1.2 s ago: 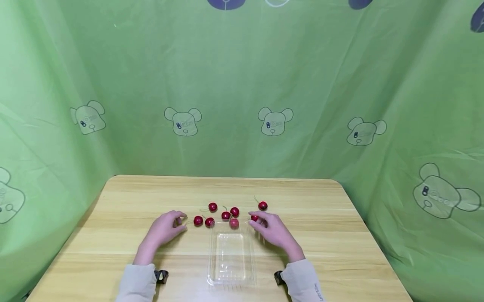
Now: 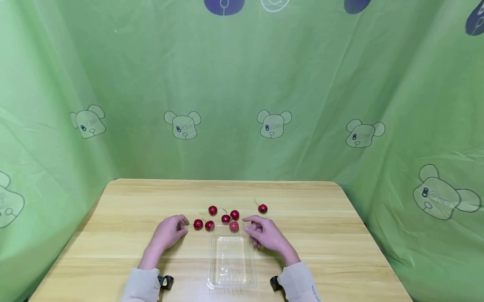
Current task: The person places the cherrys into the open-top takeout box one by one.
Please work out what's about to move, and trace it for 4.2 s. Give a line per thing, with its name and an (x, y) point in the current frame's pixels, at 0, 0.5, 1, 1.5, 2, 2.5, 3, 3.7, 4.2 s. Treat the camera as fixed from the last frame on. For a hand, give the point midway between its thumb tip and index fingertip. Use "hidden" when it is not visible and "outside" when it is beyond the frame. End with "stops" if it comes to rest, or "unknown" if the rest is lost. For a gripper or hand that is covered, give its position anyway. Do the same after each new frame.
red cherry: (198, 224) (198, 224) (199, 225) (199, 224) (198, 220) (202, 218) (208, 218) (219, 223) (222, 227)
left hand: (201, 227) (200, 227) (201, 228) (200, 227) (200, 223) (203, 221) (210, 220) (218, 225) (222, 228)

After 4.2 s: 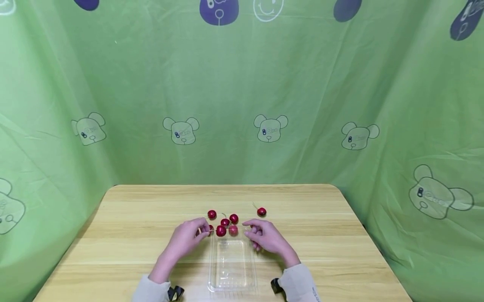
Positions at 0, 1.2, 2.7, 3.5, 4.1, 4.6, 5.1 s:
red cherry: (221, 231) (222, 234) (221, 241) stops
left hand: (221, 232) (222, 233) (226, 234) (223, 230) (207, 222) (209, 222) (213, 223)

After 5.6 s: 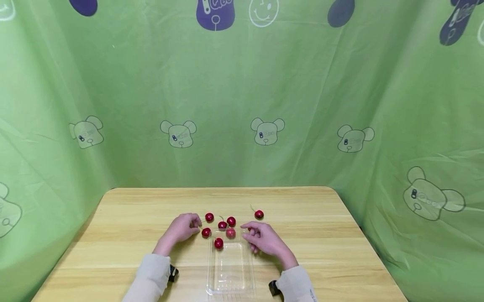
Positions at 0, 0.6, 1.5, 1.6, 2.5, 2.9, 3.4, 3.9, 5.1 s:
red cherry: (206, 232) (206, 233) (207, 232) (206, 234) (209, 227) (210, 225) (209, 223) (210, 225) (218, 238)
left hand: (212, 227) (212, 228) (211, 228) (211, 228) (212, 228) (211, 227) (211, 225) (211, 225) (217, 236)

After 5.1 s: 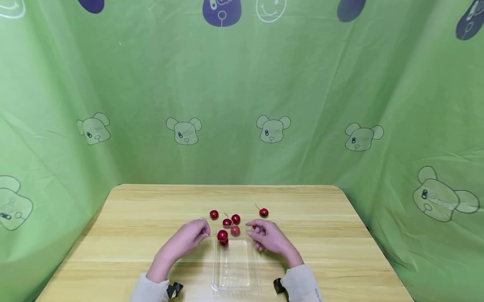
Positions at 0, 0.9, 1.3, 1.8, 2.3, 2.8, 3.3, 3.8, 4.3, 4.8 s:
red cherry: (222, 236) (223, 244) (223, 246) (223, 247) (224, 249) (224, 249) stops
left hand: (222, 234) (225, 235) (226, 235) (227, 236) (230, 237) stops

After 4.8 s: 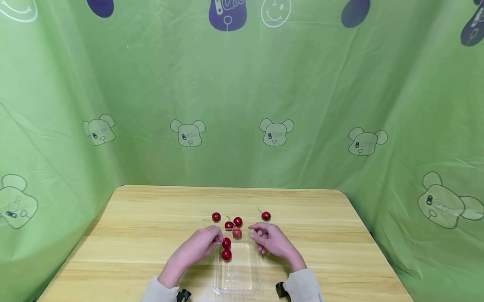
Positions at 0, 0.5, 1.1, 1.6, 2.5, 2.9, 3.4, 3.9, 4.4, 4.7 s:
left hand: (233, 241) (230, 236) (217, 219) (216, 217) (218, 220) (219, 220) (220, 218) stops

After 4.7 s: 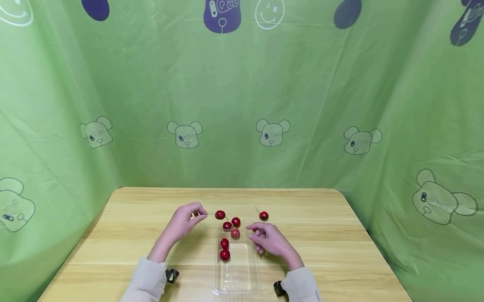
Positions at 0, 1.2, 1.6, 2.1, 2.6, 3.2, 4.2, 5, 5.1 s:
red cherry: (220, 215) (221, 228) (223, 234) (224, 238) (224, 239) (224, 244) (224, 253) (223, 258) (223, 258)
left hand: (219, 215) (220, 228) (221, 233) (223, 235) (224, 236) (225, 238) (226, 246) stops

